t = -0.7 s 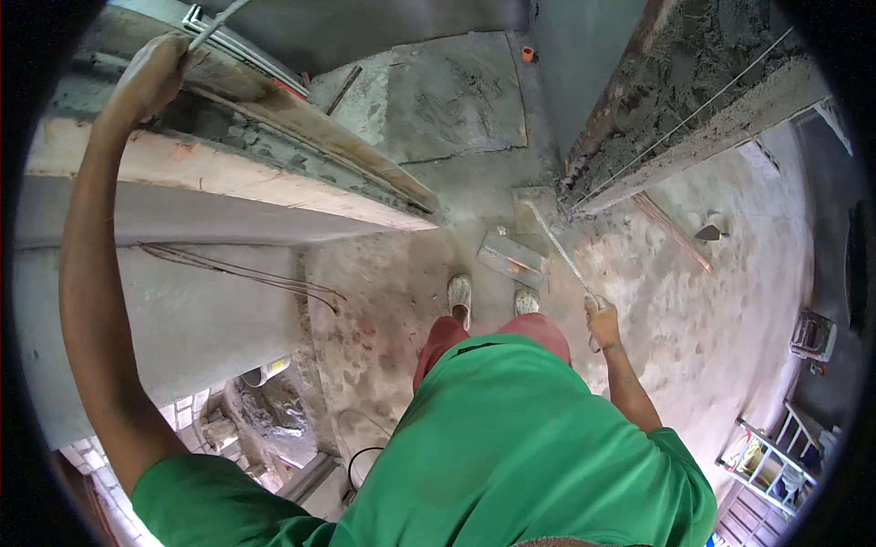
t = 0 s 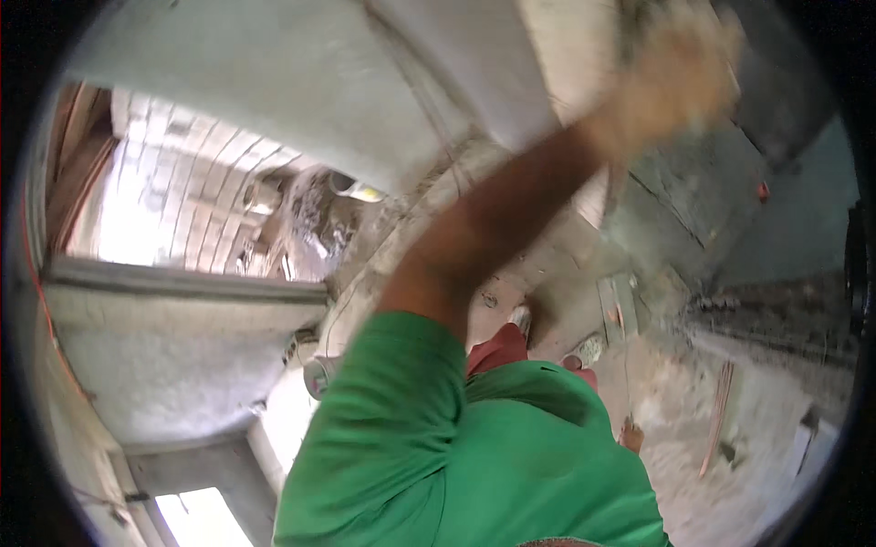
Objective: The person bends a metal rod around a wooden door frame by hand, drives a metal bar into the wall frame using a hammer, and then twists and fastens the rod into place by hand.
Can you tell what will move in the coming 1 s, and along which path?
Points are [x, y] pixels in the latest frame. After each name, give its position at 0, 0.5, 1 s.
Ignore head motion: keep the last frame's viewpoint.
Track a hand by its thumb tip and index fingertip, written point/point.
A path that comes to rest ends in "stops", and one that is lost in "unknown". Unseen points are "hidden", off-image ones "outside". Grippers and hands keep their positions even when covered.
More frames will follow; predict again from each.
thin metal rod: [628, 391] [559, 329] [472, 256]
left hand: [706, 87]/[706, 73] [234, 313]/[237, 306] [175, 348]/[156, 340]
right hand: [620, 421]/[625, 418] [587, 389]/[596, 397] [477, 269]/[489, 273]

